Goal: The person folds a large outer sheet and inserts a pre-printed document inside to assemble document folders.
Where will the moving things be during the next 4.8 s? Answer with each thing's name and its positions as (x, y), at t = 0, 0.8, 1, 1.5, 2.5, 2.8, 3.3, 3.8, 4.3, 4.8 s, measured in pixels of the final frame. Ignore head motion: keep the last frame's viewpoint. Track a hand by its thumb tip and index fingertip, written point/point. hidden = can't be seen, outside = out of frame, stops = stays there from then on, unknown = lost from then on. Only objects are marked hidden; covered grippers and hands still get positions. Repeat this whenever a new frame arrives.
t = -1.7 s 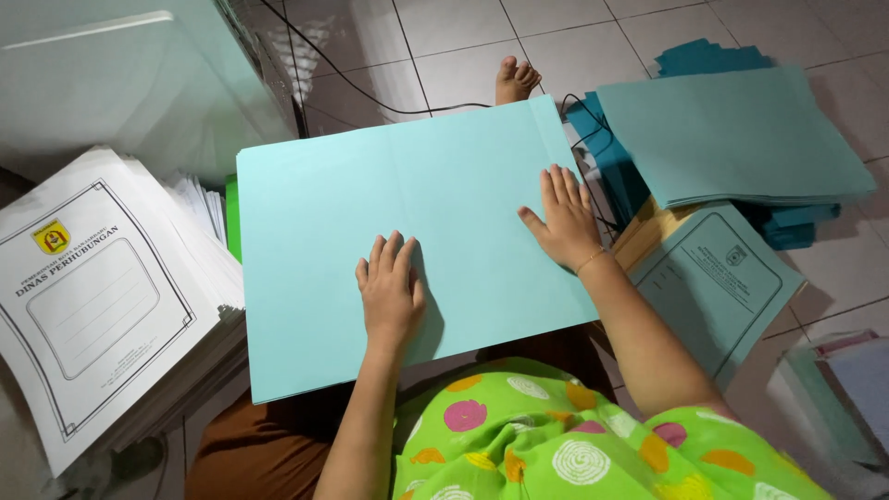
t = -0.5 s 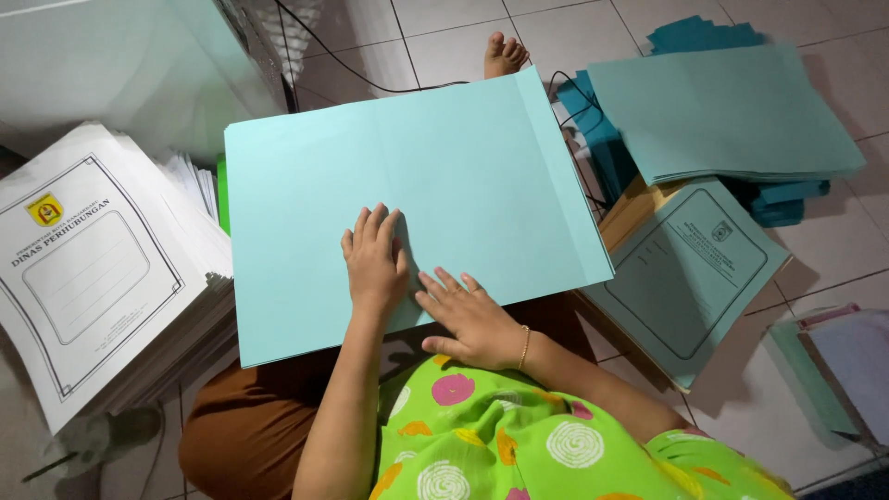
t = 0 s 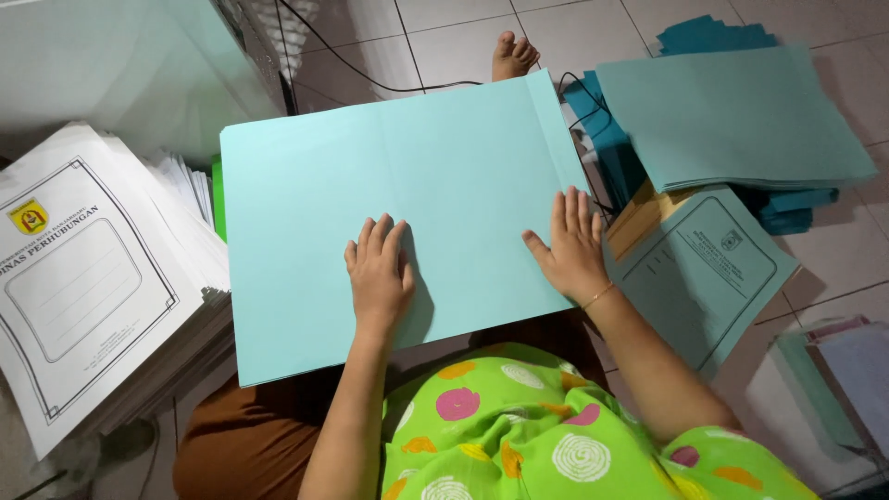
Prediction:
left hand: (400, 260)/(403, 226) (403, 259)/(404, 228) (403, 258)/(404, 227) (403, 258)/(404, 227) (402, 256)/(402, 225) (411, 256)/(408, 233) (462, 261)/(436, 202) (446, 298)/(441, 232) (409, 145)/(382, 115) (390, 329)/(359, 286)
right hand: (522, 234)/(557, 197) (521, 249)/(555, 208) (492, 148)/(523, 114) (525, 226)/(552, 189) (452, 321)/(462, 265) (482, 307)/(480, 262) (529, 244)/(559, 207) stops

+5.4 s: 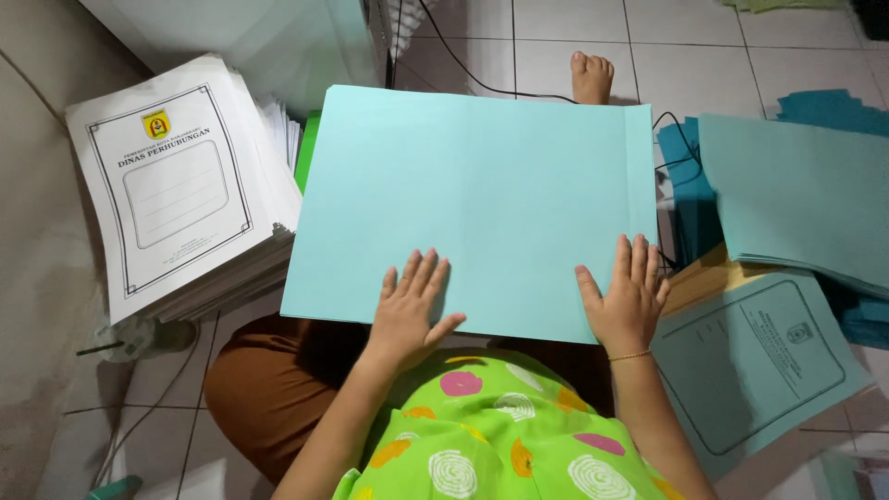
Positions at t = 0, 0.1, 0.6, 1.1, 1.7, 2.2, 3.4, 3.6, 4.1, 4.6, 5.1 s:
left hand: (468, 317)/(445, 263) (410, 295)/(371, 255) (489, 362)/(489, 288) (516, 210)/(490, 165) (511, 160)/(486, 119) (463, 327)/(446, 270) (475, 387)/(479, 309) (481, 282)/(507, 236) (487, 331)/(517, 280) (502, 157)/(478, 121) (409, 307)/(388, 256)

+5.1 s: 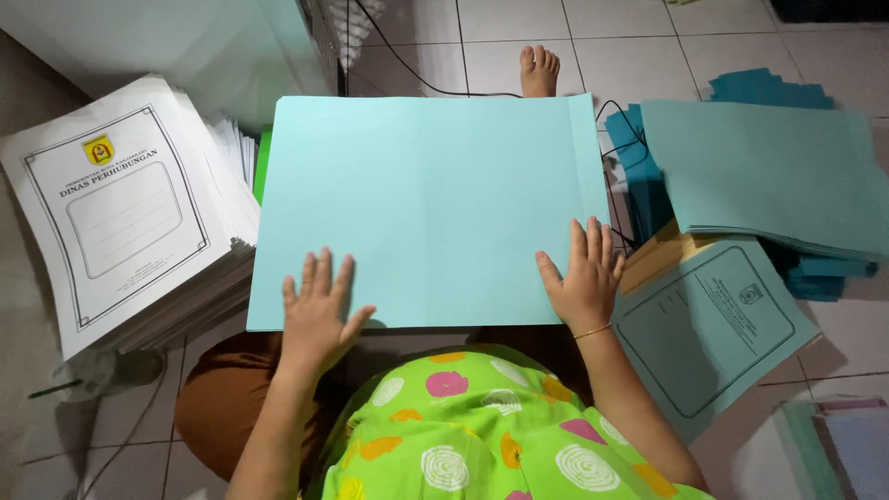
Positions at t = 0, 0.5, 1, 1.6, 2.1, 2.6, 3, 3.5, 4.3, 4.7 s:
teal printed folder: (713, 331) (713, 331) (713, 331) (713, 331) (699, 325) (729, 356) (746, 250) (506, 208) (499, 207) (425, 214)
left hand: (377, 306)/(351, 259) (444, 331)/(429, 278) (423, 312)/(378, 272) (469, 299)/(434, 293) (639, 352)/(603, 326) (618, 358)/(608, 346) (602, 323)/(600, 304) (425, 305)/(410, 279) (441, 298)/(427, 303) (374, 294)/(401, 327)
right hand: (537, 255)/(573, 225) (537, 254)/(572, 224) (534, 250)/(568, 223) (581, 276)/(587, 263) (704, 410)/(726, 420) (754, 452)/(767, 447) (765, 373)/(777, 364) (580, 264)/(586, 251) (553, 283)/(594, 247) (573, 267)/(591, 258)

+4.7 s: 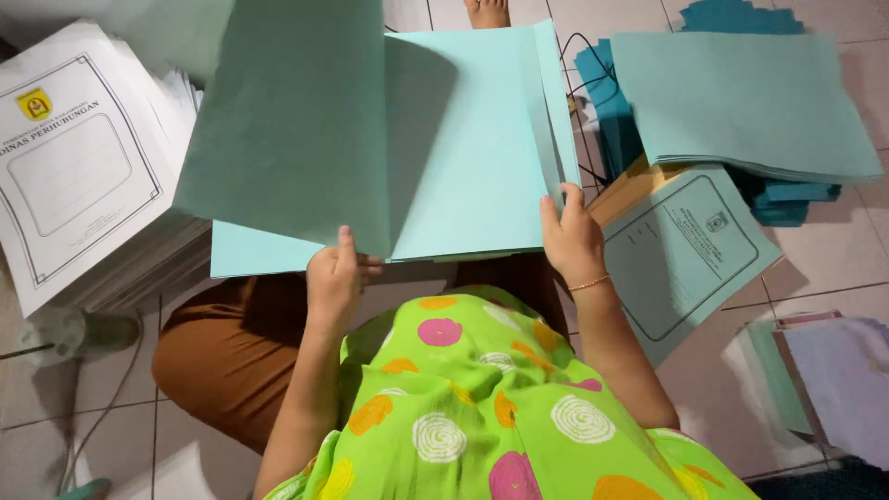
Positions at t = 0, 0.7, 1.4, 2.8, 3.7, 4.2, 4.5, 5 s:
left hand: (345, 232)/(377, 266) (418, 186)/(387, 144) (411, 186)/(387, 149) (400, 177)/(386, 145) (388, 181)/(385, 144) stops
right hand: (543, 197)/(561, 190) (579, 208)/(587, 174) (497, 42)/(539, 29) (488, 214)/(523, 180) (383, 271)/(404, 207) (498, 134)/(539, 105) (488, 71)/(527, 48) (498, 155)/(541, 129)

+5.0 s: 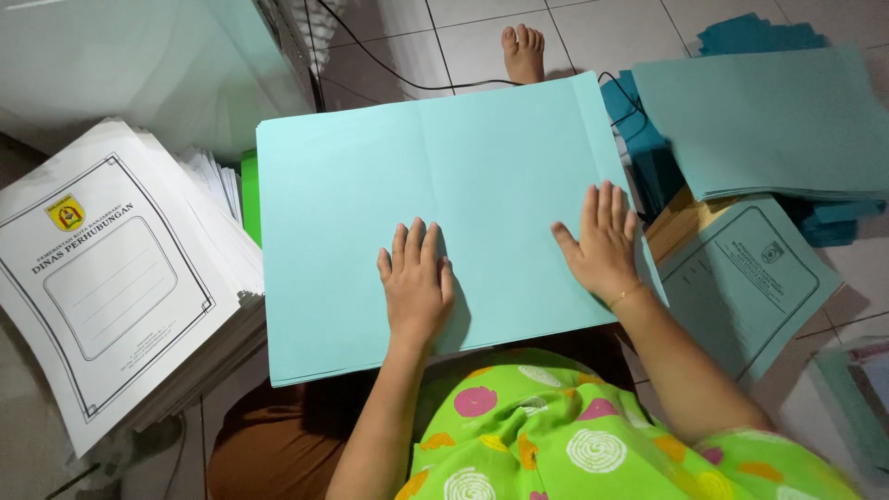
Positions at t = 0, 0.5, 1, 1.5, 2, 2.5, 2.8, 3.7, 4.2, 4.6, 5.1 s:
right hand: (551, 224)/(591, 189) (549, 194)/(583, 159) (457, 362)/(456, 299) (527, 315)/(562, 266) (559, 298)/(592, 251) (536, 136)/(566, 100) (575, 277)/(612, 234) (567, 286)/(606, 243) (526, 323)/(544, 267) (476, 344)/(491, 278) (558, 233)/(596, 196)

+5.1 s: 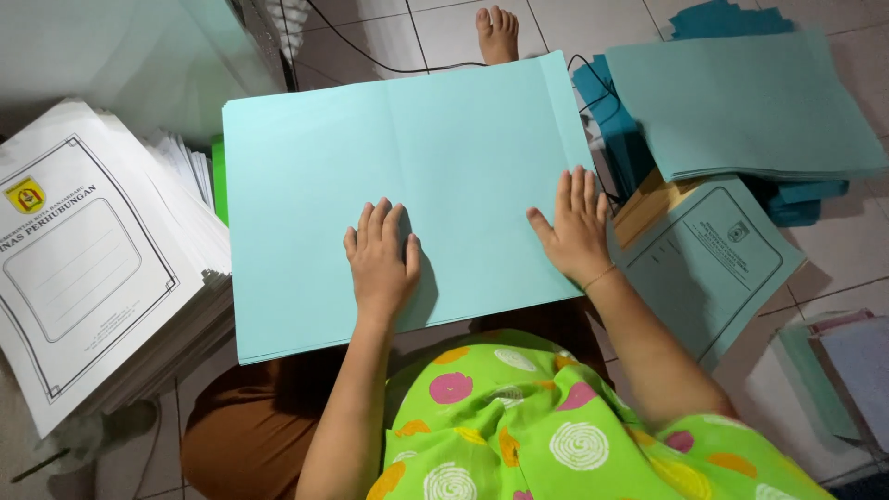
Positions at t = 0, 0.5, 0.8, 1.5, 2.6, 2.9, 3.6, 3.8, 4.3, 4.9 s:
left hand: (412, 239)/(400, 209) (411, 240)/(399, 210) (413, 239)/(400, 209) (414, 239)/(400, 210) (411, 241)/(401, 213) (427, 246)/(406, 213) (446, 150)/(403, 115) (477, 309)/(463, 243) (432, 120)/(396, 89) (318, 307)/(254, 298)
right hand: (525, 211)/(564, 175) (517, 182)/(550, 142) (535, 230)/(564, 186) (540, 246)/(569, 203) (457, 312)/(460, 256) (543, 221)/(577, 188) (538, 227)/(577, 191) (539, 227)/(579, 187) stops

